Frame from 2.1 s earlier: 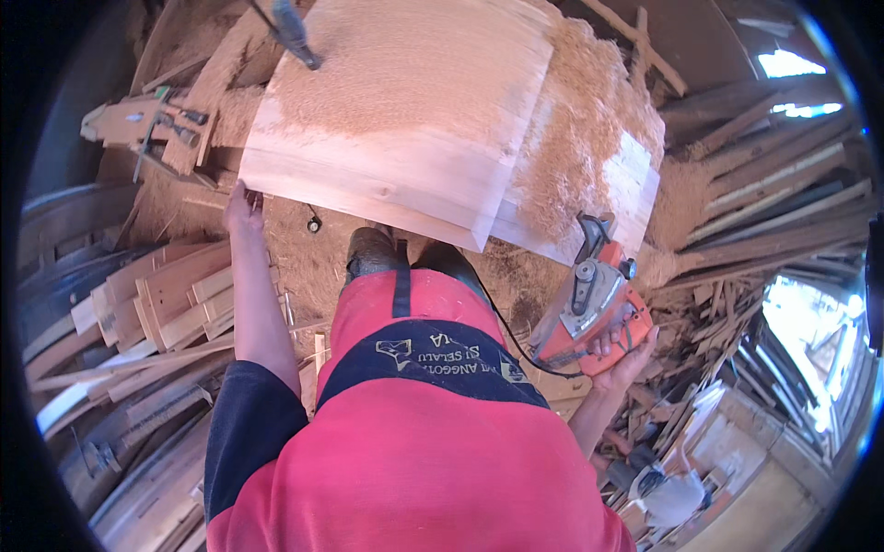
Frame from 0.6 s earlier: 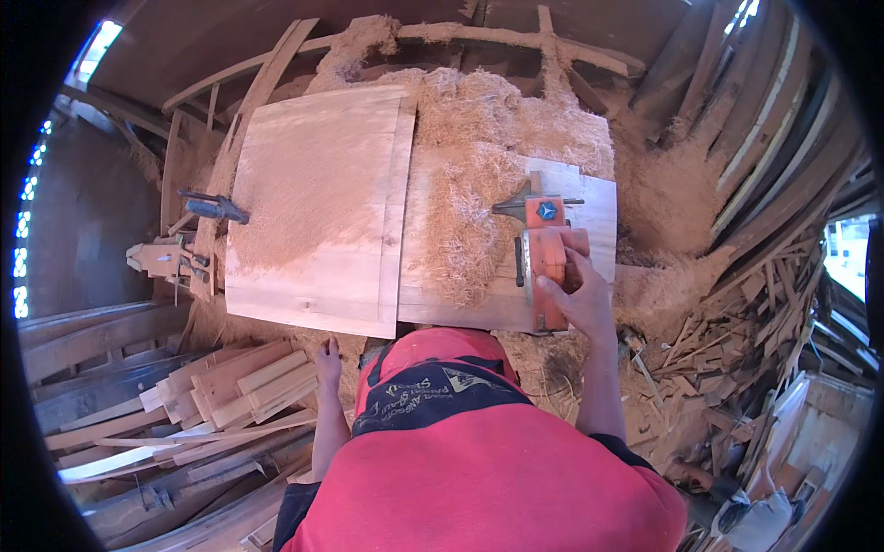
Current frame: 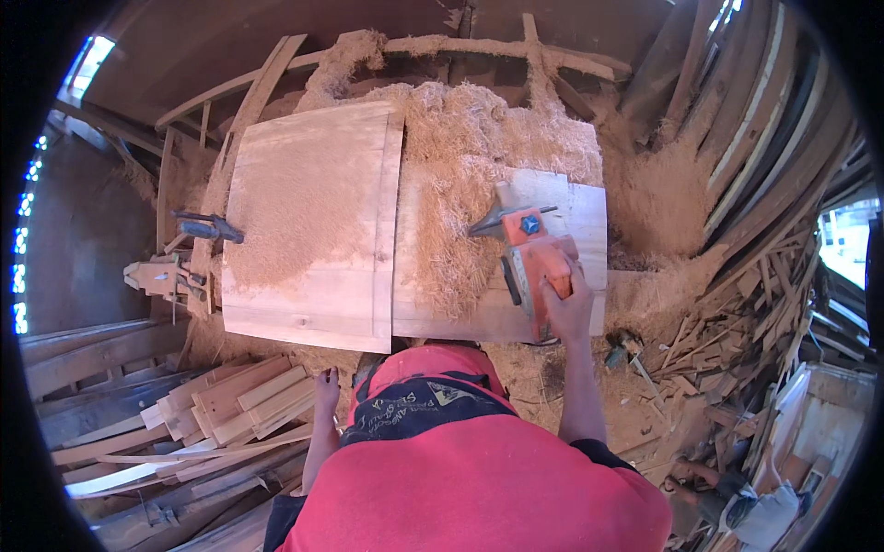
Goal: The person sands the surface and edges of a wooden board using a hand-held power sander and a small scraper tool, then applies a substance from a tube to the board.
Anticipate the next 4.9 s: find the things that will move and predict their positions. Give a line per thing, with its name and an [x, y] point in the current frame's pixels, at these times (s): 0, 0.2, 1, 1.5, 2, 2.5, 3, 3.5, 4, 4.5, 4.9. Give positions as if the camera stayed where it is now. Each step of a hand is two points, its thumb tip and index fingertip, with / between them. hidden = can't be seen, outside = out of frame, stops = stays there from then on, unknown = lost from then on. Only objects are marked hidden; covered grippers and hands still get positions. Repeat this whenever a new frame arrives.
orange electric hand planer: [537, 269] [515, 261] [530, 260] [530, 253] stops
left hand: [333, 366]/[335, 370] [333, 367]/[334, 369] [338, 379]/[338, 380] [317, 372]/[315, 373] [267, 362]/[272, 364] [202, 260]/[200, 251] [211, 206]/[212, 210] [222, 207]/[222, 207] [225, 209]/[226, 206] [224, 207]/[224, 206] [201, 223]/[203, 223]
right hand: [545, 279]/[562, 252] [531, 271]/[541, 244] [566, 247]/[567, 232] [470, 189]/[480, 181] [187, 230]/[199, 219] [180, 232]/[191, 235] [171, 240]/[183, 234] [196, 239]/[206, 221] [197, 243]/[201, 225] [197, 240]/[195, 217] [196, 231]/[195, 211]

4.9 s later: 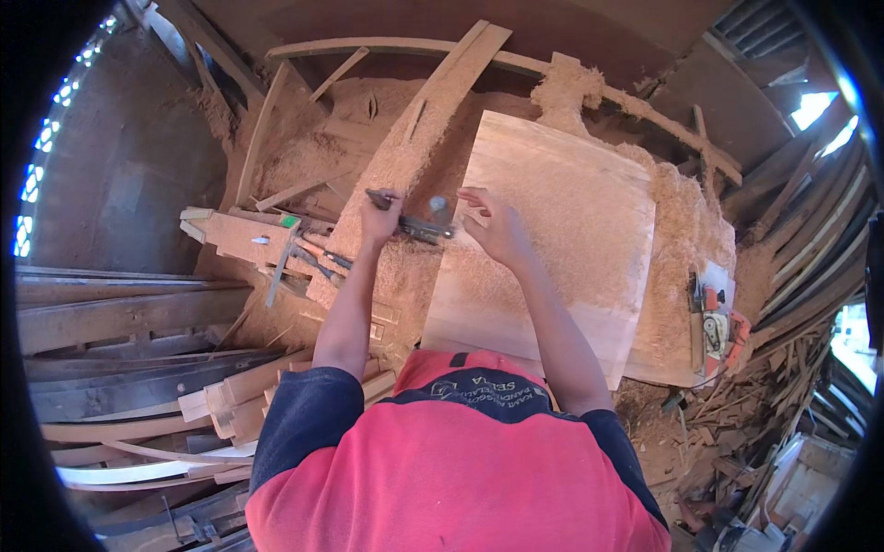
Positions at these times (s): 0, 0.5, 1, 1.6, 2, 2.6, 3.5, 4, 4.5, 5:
square wooden panel: [546, 251] [546, 251] [546, 251] [550, 251] [660, 284] [676, 294] [458, 350] [507, 289] [509, 280] [530, 267]
metal F-clamp with blue handle: [414, 222] [339, 252] [343, 266] [345, 283] stops
left hand: [396, 199]/[396, 199] [321, 261]/[323, 265] [327, 274]/[332, 278] [425, 316]/[425, 314] [692, 424]/[695, 387] [765, 417]/[760, 367] [397, 438]/[400, 430] [503, 402]/[498, 390] [404, 354]/[410, 345] [453, 345]/[454, 345]
right hand: [463, 223]/[463, 195] [567, 289]/[570, 281] [617, 377]/[624, 375] [601, 384]/[612, 377] [596, 394]/[597, 385] [587, 441]/[585, 433] [590, 441]/[588, 437] [590, 412]/[588, 406] [598, 395]/[592, 393] [632, 378]/[628, 373]

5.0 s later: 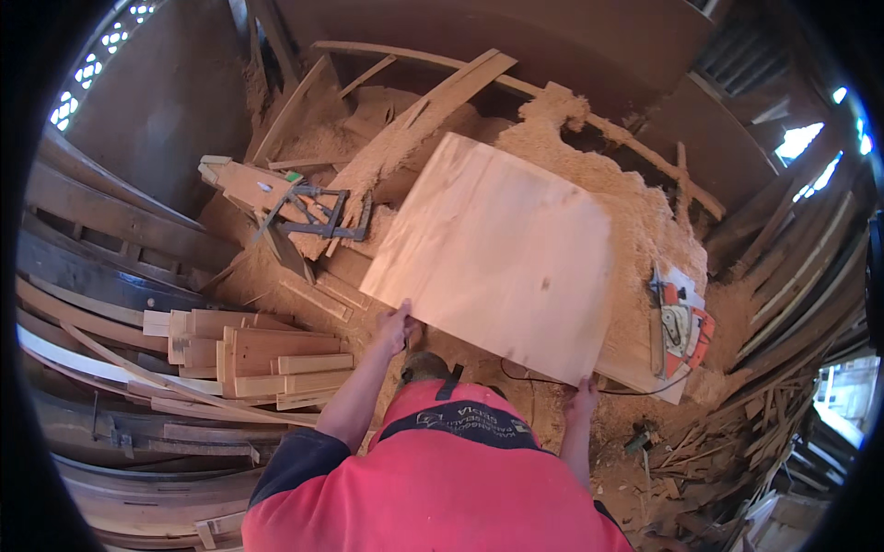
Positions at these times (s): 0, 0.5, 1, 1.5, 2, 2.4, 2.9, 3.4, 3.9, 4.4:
square wooden panel: [495, 257] [513, 259] stops
metal F-clamp with blue handle: [329, 215] [329, 215] [329, 215] [325, 219] [334, 204] [358, 176] [384, 170] [387, 170] stops
left hand: [405, 302]/[407, 307] [394, 271]/[386, 259] [396, 264]/[390, 258] [325, 238]/[328, 246] [316, 206]/[323, 215] [348, 192]/[347, 207] [387, 181]/[379, 192] [386, 191]/[381, 197] [379, 186]/[374, 186] [378, 184]/[375, 187]
right hand: [585, 376]/[582, 374] [598, 374]/[596, 375] [600, 371]/[594, 373] [602, 384]/[609, 390] [540, 330]/[548, 325] [397, 186]/[414, 177] [403, 183]/[421, 177] [404, 186]/[419, 177] [403, 183]/[415, 172] [401, 187]/[409, 172]

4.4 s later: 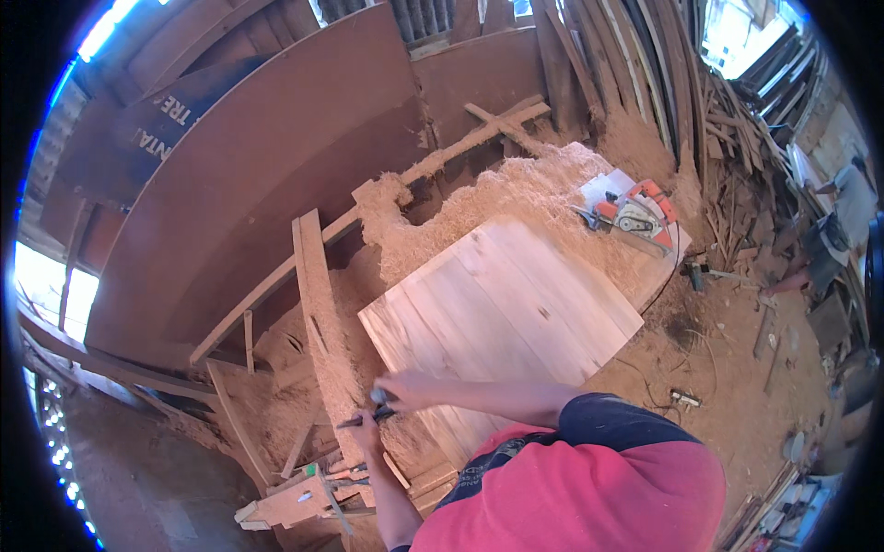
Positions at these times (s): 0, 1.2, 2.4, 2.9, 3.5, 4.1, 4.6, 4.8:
metal F-clamp with blue handle: [373, 410] [410, 373] [394, 374] [394, 373] [406, 368] stops
left hand: [366, 412]/[367, 415] [391, 368]/[388, 385] [385, 366]/[379, 383] [385, 368]/[379, 386] [415, 368]/[391, 370] [421, 337]/[419, 347] [392, 332]/[398, 345] [389, 343]/[392, 353]
right hand: [390, 406]/[379, 391] [426, 366]/[421, 349] [411, 377]/[406, 349] [409, 372]/[406, 347] [436, 366]/[443, 347] [577, 440]/[576, 435] [769, 396]/[742, 424] [787, 343]/[771, 372]

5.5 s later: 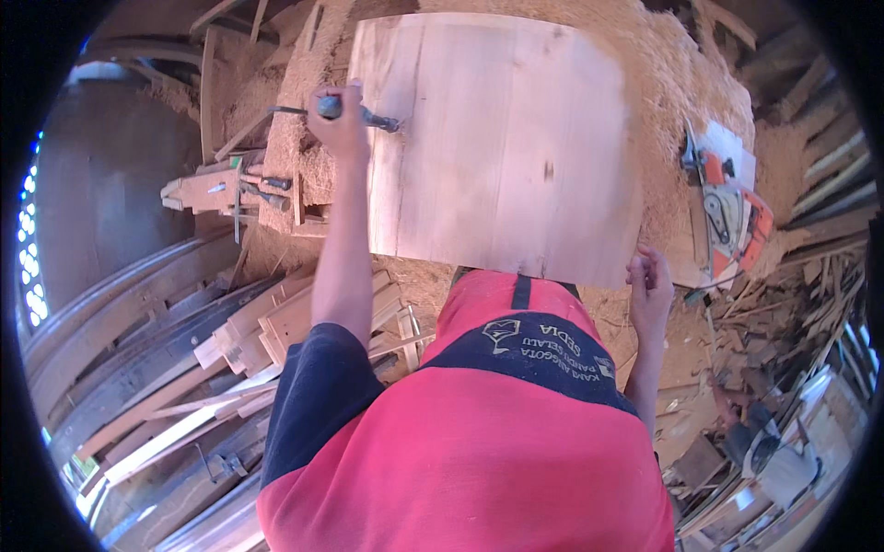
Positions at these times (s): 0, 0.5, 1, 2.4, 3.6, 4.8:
small white glue tube: [217, 188] [217, 188] [217, 188] [226, 191] [308, 220] [291, 235]
left hand: [359, 79]/[354, 97] [365, 138]/[324, 125] [430, 219]/[395, 205] [232, 186]/[229, 189] [238, 160]/[239, 158] [232, 163]/[232, 163]
right hand: [636, 261]/[640, 250] [611, 255]/[615, 241] [629, 298]/[630, 286] [349, 238]/[356, 231] [336, 232]/[344, 221] [317, 256]/[324, 243]

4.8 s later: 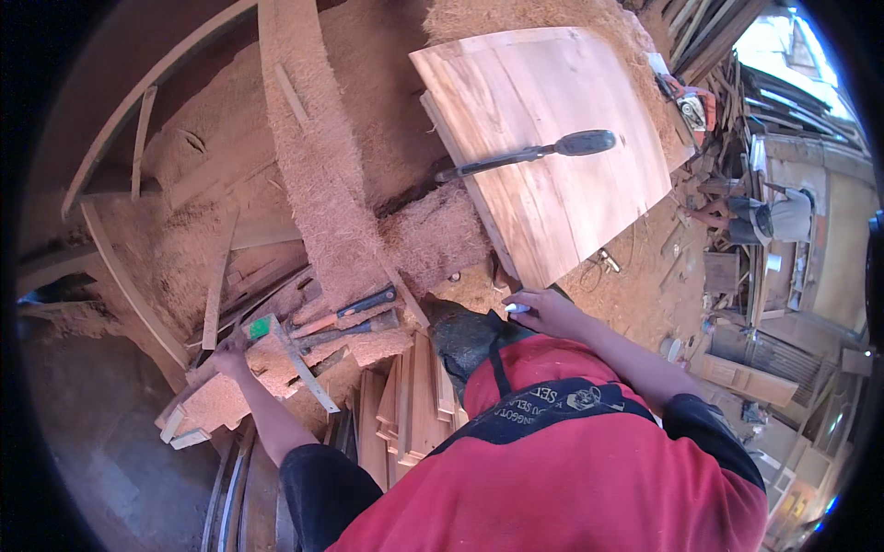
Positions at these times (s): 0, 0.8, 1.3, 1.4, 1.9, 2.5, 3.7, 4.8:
small white glue tube: [518, 308] [699, 242] [708, 233] [707, 234] [707, 232] [709, 231] [662, 261] [606, 236]
left hand: [229, 342]/[227, 343] [557, 241]/[547, 227] [572, 232]/[545, 211] [575, 233]/[549, 209] [576, 255]/[550, 231] [604, 233]/[578, 206] [623, 258]/[622, 248] [530, 351]/[527, 355]
right hand: [516, 316]/[508, 302] [627, 238]/[621, 225] [645, 224]/[639, 212] [644, 226]/[638, 215] [646, 223]/[640, 211] [648, 219]/[642, 208] [643, 258]/[619, 261] [566, 229]/[557, 222]

